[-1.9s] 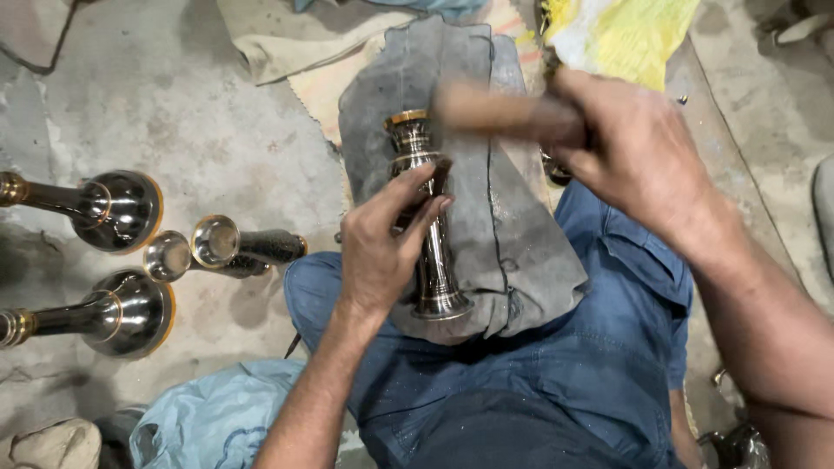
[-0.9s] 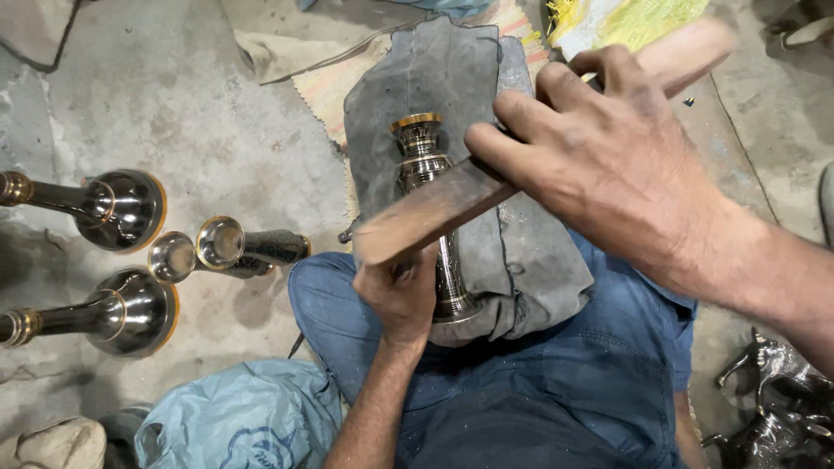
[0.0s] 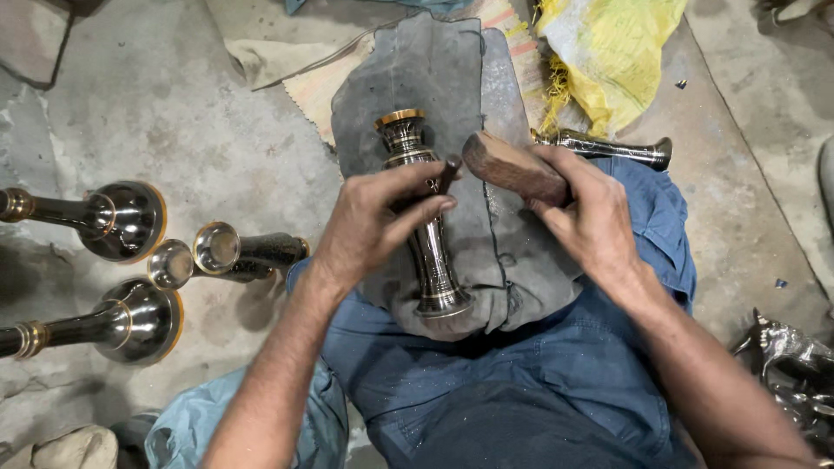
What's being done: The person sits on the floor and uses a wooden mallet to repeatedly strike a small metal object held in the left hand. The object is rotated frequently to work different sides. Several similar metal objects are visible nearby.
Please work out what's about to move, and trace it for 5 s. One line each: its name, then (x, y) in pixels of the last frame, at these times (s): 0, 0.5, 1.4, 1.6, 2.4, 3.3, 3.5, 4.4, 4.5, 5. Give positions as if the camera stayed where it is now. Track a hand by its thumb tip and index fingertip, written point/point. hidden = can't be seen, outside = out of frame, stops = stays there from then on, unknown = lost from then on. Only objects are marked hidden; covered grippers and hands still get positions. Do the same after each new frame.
wooden block mallet: (528, 175) (605, 201) (588, 177) (545, 165) (483, 110) (518, 163) (581, 155) (610, 211) (563, 216) (546, 222)
small metal chisel: (440, 180) (477, 223) (442, 207) (443, 201) (387, 218) (440, 192) (456, 194) (469, 236) (466, 234) (446, 232)
left hand: (450, 209)/(453, 172) (463, 241)/(488, 213) (440, 228)/(452, 196) (440, 226)/(445, 193) (414, 208)/(404, 189) (446, 214)/(441, 177) (455, 220)/(457, 186) (450, 247)/(472, 225) (445, 245)/(471, 224) (437, 247)/(456, 219)
right hand: (535, 204)/(538, 153) (558, 185)/(579, 183) (549, 162)/(577, 159) (549, 170)/(556, 148) (462, 117)/(455, 88) (533, 192)/(532, 145) (545, 184)/(564, 161) (558, 172)/(582, 174) (554, 173)/(577, 174) (528, 198)/(545, 175)

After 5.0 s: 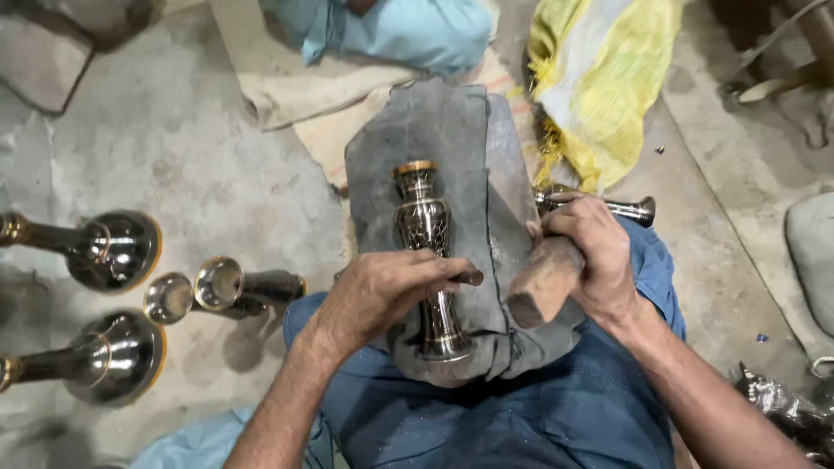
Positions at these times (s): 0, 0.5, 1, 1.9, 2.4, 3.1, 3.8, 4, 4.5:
wooden block mallet: (550, 271) (549, 252) (514, 243) (443, 184) (523, 208) (481, 177) (499, 204) (530, 193) (568, 221)
small metal chisel: (456, 276) (446, 284) (426, 272) (421, 244) (433, 253) (397, 254) (427, 251) (437, 245) (465, 258)
left hand: (447, 291)/(466, 265) (451, 293)/(465, 263) (427, 276)/(438, 252) (435, 263)/(423, 234) (436, 273)/(433, 243) (415, 263)/(399, 244) (437, 263)/(426, 240) (443, 268)/(432, 234) (458, 281)/(462, 247)
right hand: (532, 247)/(549, 227) (539, 233)/(553, 212) (518, 237)/(514, 199) (429, 227)/(443, 154) (532, 215)/(526, 185) (474, 174)/(470, 152) (514, 210)/(514, 178) (533, 214)/(539, 180) (562, 241)/(569, 216)

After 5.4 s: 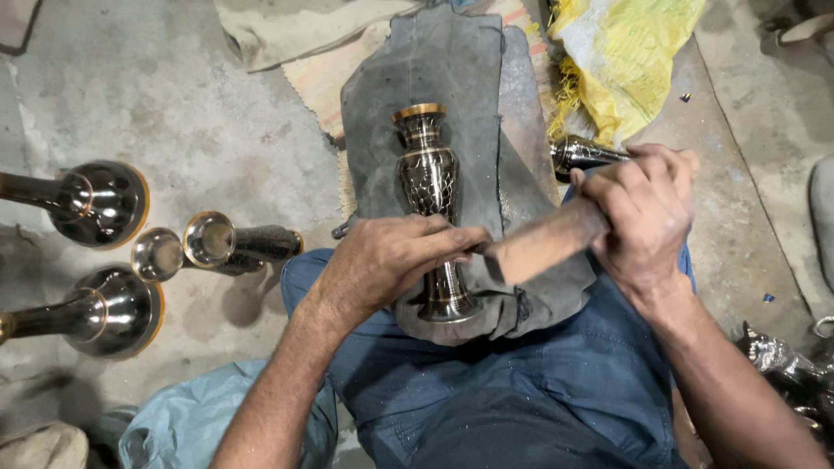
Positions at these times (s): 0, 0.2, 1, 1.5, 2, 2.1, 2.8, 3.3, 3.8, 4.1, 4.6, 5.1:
wooden block mallet: (580, 224) (575, 227) (428, 120) (477, 109) (553, 173) (556, 154) (491, 128) (519, 147) (545, 178) (563, 168) (533, 192) (431, 134)
small metal chisel: (472, 249) (467, 251) (367, 208) (434, 201) (438, 225) (454, 210) (398, 221) (437, 206) (451, 211) (471, 212) (445, 230) (354, 235)
left hand: (460, 262)/(481, 233) (459, 263)/(477, 235) (385, 216)/(373, 191) (446, 224)/(435, 189) (458, 235)/(452, 200) (456, 235)/(449, 197) (421, 228)/(399, 216) (449, 225)/(432, 192) (460, 228)/(448, 194) (469, 231)/(464, 196) (467, 244)/(457, 225) (372, 237)/(356, 214)
right hand: (574, 183)/(597, 191) (568, 182)/(592, 182) (419, 182)/(438, 80) (473, 161)/(485, 96) (564, 179)/(568, 141) (559, 178)/(567, 143) (483, 126)/(475, 95) (533, 154)/(544, 114) (560, 196)/(572, 160) (568, 205)/(576, 158) (551, 208)/(555, 156) (417, 195)/(427, 95)

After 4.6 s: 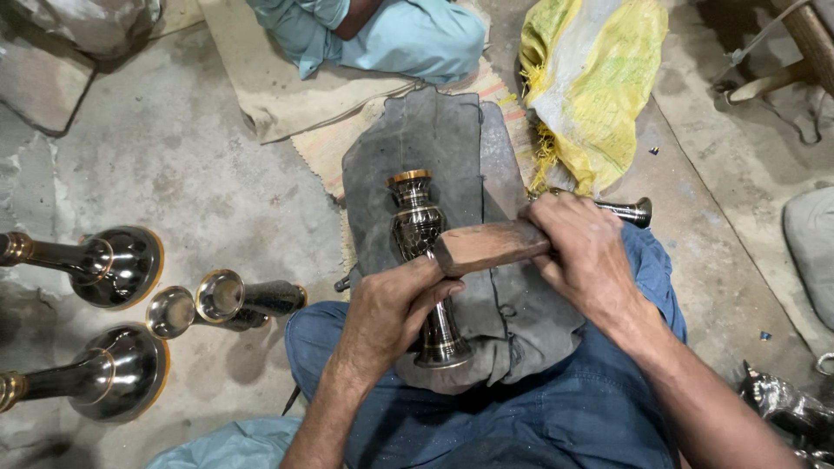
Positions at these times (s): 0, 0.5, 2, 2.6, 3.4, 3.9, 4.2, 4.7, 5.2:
wooden block mallet: (515, 241) (421, 194) (444, 173) (468, 174) (508, 201) (496, 197) (504, 222) (522, 210) (536, 220)
small metal chisel: (437, 279) (353, 286) (400, 247) (414, 246) (439, 248) (446, 253) (433, 262) (414, 234) (439, 252)
left hand: (457, 291)/(448, 274) (370, 287)/(355, 266) (421, 261)/(397, 244) (432, 261)/(413, 236) (445, 269)/(431, 236) (449, 278)/(439, 248) (441, 276)/(432, 248) (424, 256)/(420, 224) (437, 273)/(437, 243)
right hand: (533, 255)/(531, 210) (411, 248)/(416, 162) (474, 176)/(477, 153) (501, 191)/(502, 164) (528, 223)/(534, 190) (528, 237)/(532, 202) (531, 239)/(535, 211) (535, 233)/(535, 198) (544, 233)/(548, 198)

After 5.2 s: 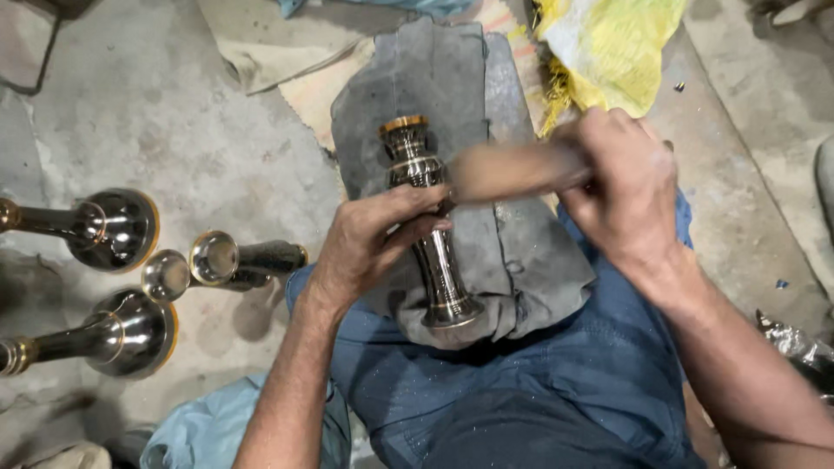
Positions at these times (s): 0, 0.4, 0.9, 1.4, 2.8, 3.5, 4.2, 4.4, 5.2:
wooden block mallet: (547, 167) (519, 154) (425, 114) (440, 120) (526, 167) (453, 123) (521, 134) (549, 153) (552, 189)
small metal chisel: (440, 206) (414, 210) (381, 208) (396, 200) (418, 222) (386, 223) (433, 194) (451, 201) (440, 231)
left hand: (438, 228)/(438, 196) (424, 224)/(420, 191) (402, 218)/(380, 197) (421, 217)/(404, 200) (435, 234)/(437, 203) (403, 228)/(379, 207) (439, 222)/(421, 187) (450, 230)/(447, 191) (439, 247)/(444, 214)
right hand: (557, 181)/(562, 141) (535, 165)/(540, 129) (458, 116)/(452, 96) (449, 121)/(448, 89) (540, 173)/(560, 137) (441, 125)/(427, 105) (539, 162)/(545, 127) (565, 182)/(576, 151) (561, 181)/(567, 161)

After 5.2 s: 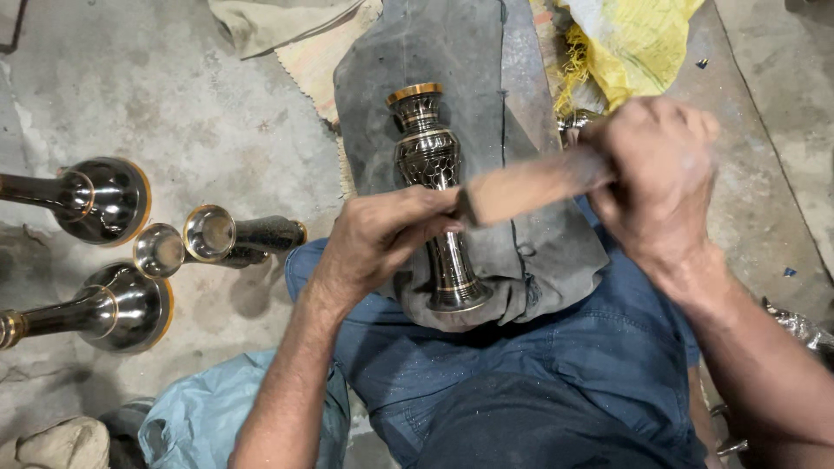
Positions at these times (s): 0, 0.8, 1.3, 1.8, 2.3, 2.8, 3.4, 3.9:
wooden block mallet: (573, 169) (482, 102) (408, 107) (521, 111) (460, 113) (458, 112) (594, 212) (600, 173)
small metal chisel: (452, 212) (401, 200) (387, 219) (407, 194) (388, 205) (451, 172) (488, 215) (475, 197)
left hand: (450, 229)/(457, 194) (414, 213)/(402, 187) (412, 219)/(390, 208) (427, 203)/(400, 184) (408, 205)/(384, 194) (451, 203)/(446, 159) (471, 229)/(499, 202) (460, 219)/(474, 185)
right hand: (583, 161)/(593, 140) (477, 107)/(470, 79) (424, 103)/(410, 83) (518, 130)/(509, 78) (472, 151)/(470, 68) (450, 153)/(465, 75) (590, 177)/(615, 170) (591, 157)/(612, 144)

